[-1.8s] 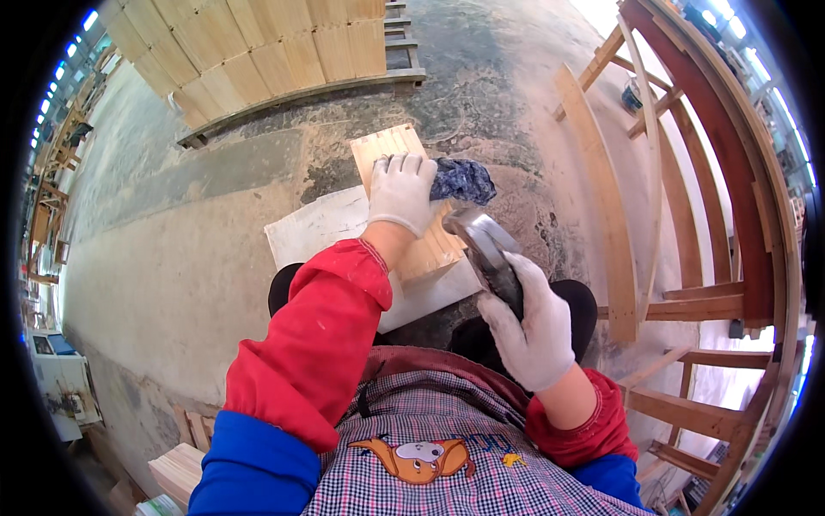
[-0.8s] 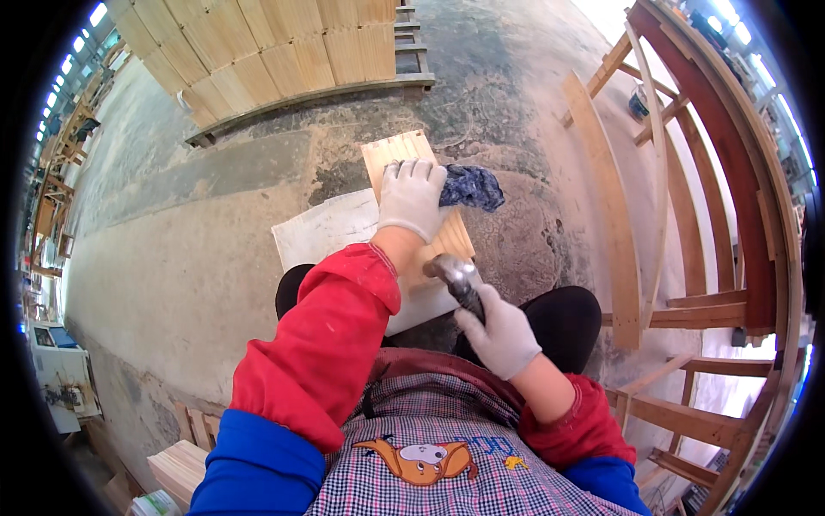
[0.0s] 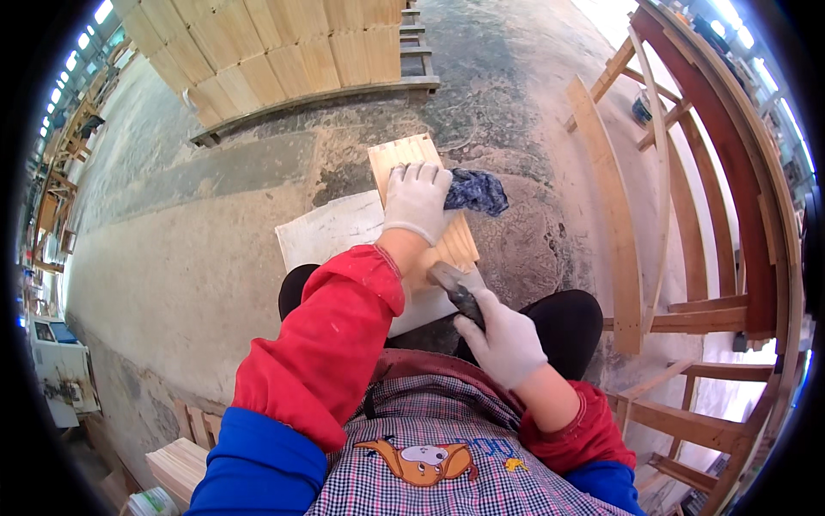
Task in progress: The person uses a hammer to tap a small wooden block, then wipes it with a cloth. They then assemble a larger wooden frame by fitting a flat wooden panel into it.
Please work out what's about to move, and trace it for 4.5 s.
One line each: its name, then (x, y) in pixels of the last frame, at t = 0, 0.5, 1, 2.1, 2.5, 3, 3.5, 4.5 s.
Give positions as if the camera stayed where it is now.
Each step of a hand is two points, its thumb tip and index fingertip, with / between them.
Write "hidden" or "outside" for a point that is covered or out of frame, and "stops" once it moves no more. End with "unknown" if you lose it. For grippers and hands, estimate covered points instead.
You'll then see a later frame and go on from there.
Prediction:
claw hammer with black handle: (460, 295) (445, 298) (440, 302) (435, 300) (447, 299) (451, 289) (474, 286) (495, 289)
left hand: (449, 209)/(446, 177) (446, 208)/(443, 178) (446, 203)/(443, 173) (444, 197)/(442, 174) (442, 198)/(439, 174) (440, 197)/(437, 174) (441, 199)/(439, 175) (442, 191)/(438, 169)
right hand: (462, 320)/(474, 295) (450, 325)/(459, 298) (446, 326)/(456, 289) (441, 324)/(450, 292) (452, 323)/(459, 289) (457, 319)/(467, 279) (468, 323)/(481, 282) (493, 314)/(502, 289)

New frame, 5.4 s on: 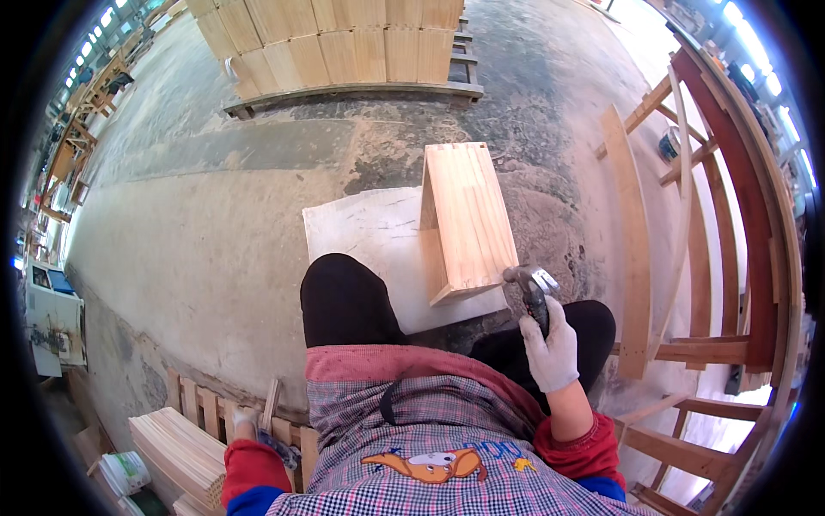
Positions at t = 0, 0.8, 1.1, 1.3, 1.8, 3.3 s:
claw hammer with black handle: (534, 295) (522, 293) (509, 293) stops
dark blue patterned cloth: (280, 450) (304, 438) (304, 438) (304, 438) hidden hidden
light wooden box frame: (464, 222) (464, 222) (469, 214) (469, 212) (458, 219) (448, 225)
left hand: (254, 397)/(240, 393) (455, 283)/(477, 247) (488, 286)/(507, 240) (500, 285)/(507, 237) (473, 218)/(481, 193) (418, 151)/(419, 137)
right hand: (530, 322)/(537, 302) (522, 308)/(518, 295) (511, 308)/(503, 298) (509, 309)/(503, 298) stops

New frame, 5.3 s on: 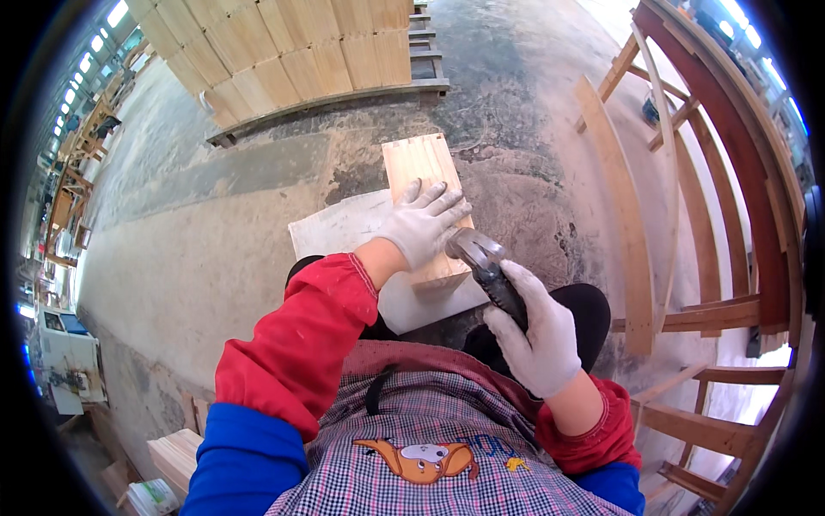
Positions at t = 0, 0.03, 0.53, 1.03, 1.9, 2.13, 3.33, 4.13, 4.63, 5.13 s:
claw hammer with black handle: (490, 273) (491, 276) (481, 281) (488, 276) (557, 252) (545, 250) (500, 255) (505, 249) (501, 255) (521, 259)
left hand: (448, 232)/(467, 204) (448, 233)/(467, 204) (445, 239)/(469, 206) (445, 239)/(467, 207) (407, 259)/(383, 230) (415, 273)/(397, 246) (435, 138)/(407, 140) (382, 149)/(383, 140) (462, 267)/(424, 212) (410, 247)/(419, 230)
right hand: (493, 316)/(504, 269) (493, 320)/(506, 270) (489, 312)/(497, 275) (494, 310)/(503, 268) (557, 268)/(557, 253) (551, 264)/(549, 251) (502, 277)/(502, 256) (509, 268)/(508, 251) (500, 275)/(501, 255) (513, 294)/(525, 258)

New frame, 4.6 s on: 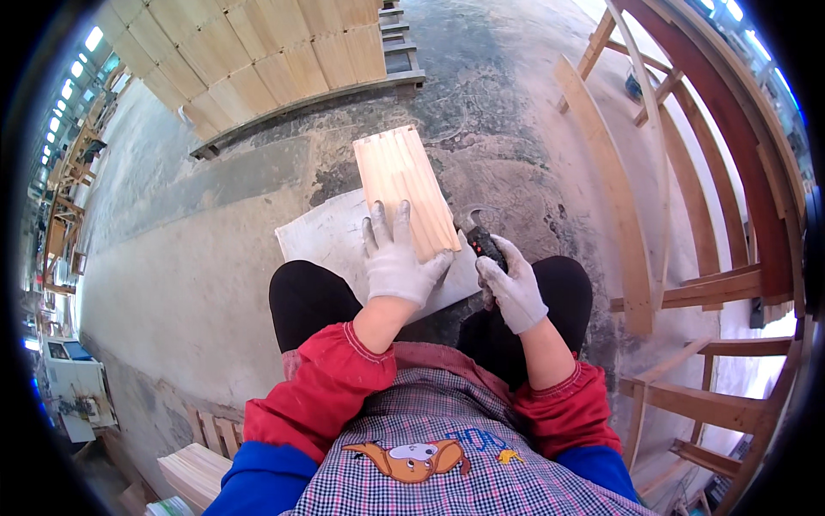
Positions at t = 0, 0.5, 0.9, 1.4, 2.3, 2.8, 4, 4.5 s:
claw hammer with black handle: (481, 241) (500, 244) (426, 278) (450, 273) (484, 271) (397, 119) (432, 135) (524, 182)
left hand: (442, 258)/(398, 205) (388, 242)/(395, 223) (396, 239)/(404, 229) (396, 236)/(405, 228) (396, 231)/(396, 221) (458, 218)/(442, 178) (458, 222)/(445, 185) (392, 261)/(389, 244)
right hand: (480, 262)/(481, 241) (493, 281)/(504, 242) (436, 312)/(440, 267) (451, 312)/(462, 261) (490, 298)/(496, 267) (399, 149)/(411, 117) (432, 147)/(440, 129) (527, 193)/(530, 185)

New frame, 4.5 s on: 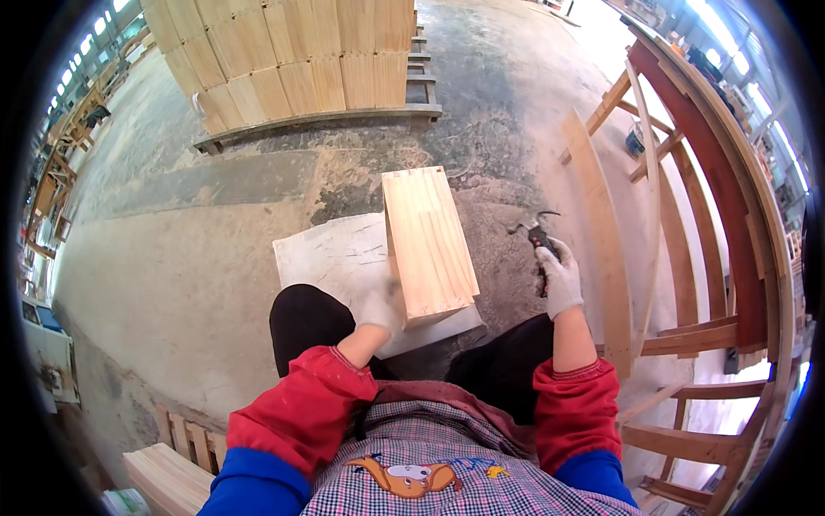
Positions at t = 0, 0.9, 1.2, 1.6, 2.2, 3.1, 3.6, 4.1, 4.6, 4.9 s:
claw hammer with black handle: (538, 237) (551, 238) (541, 238) (526, 240) (528, 246) (500, 256) (499, 254) (504, 248) (498, 237) (492, 230)
light wooden box frame: (429, 245) (423, 204) (421, 282) (463, 217) (420, 234) (433, 227) (425, 228) (429, 250) (412, 257) (401, 255)
left hand: (399, 293)/(397, 276) (415, 192)/(410, 192) (377, 188)/(405, 202) (423, 197)/(432, 208) (413, 244)/(407, 245) (468, 280)/(483, 245) (482, 238)/(479, 229) (356, 208)/(358, 205) (341, 250)/(338, 202) (347, 235)/(350, 200)
right hand: (540, 247)/(542, 240) (558, 244)/(554, 244) (547, 244)/(543, 243) (530, 244)/(526, 245) (532, 249)/(529, 249) (498, 272)/(500, 260) (501, 272)/(502, 257) (508, 254)/(507, 251) (493, 249)/(500, 238) (483, 244)/(494, 231)

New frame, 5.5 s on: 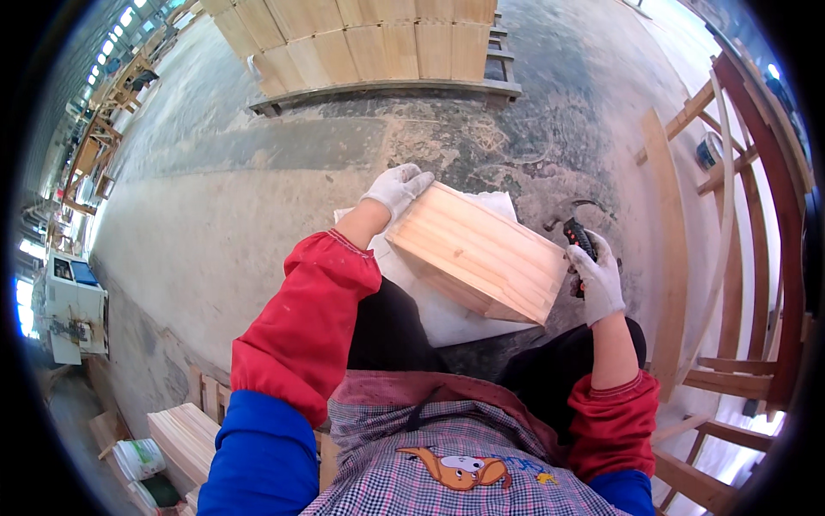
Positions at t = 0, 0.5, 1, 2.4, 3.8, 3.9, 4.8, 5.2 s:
claw hammer with black handle: (575, 232) (518, 221) (447, 201) (457, 196) (520, 241) (518, 240) (491, 293) (465, 286)
light wooden box frame: (474, 254) (473, 250) (461, 249) (466, 247) (483, 250) (483, 250) (484, 247) (490, 247)
left hand: (430, 179)/(428, 185) (442, 232)/(399, 203) (446, 240)/(406, 215) (443, 239)/(400, 213) (418, 214)/(417, 205) (423, 201)/(421, 191) (421, 199)/(424, 188) (429, 198)/(429, 188)
right hand: (571, 249)/(579, 233) (516, 255)/(528, 216) (451, 239)/(462, 195) (457, 233)/(465, 195) (518, 269)/(521, 237) (515, 265)/(517, 236) (493, 315)/(492, 286) (472, 263)/(456, 272)

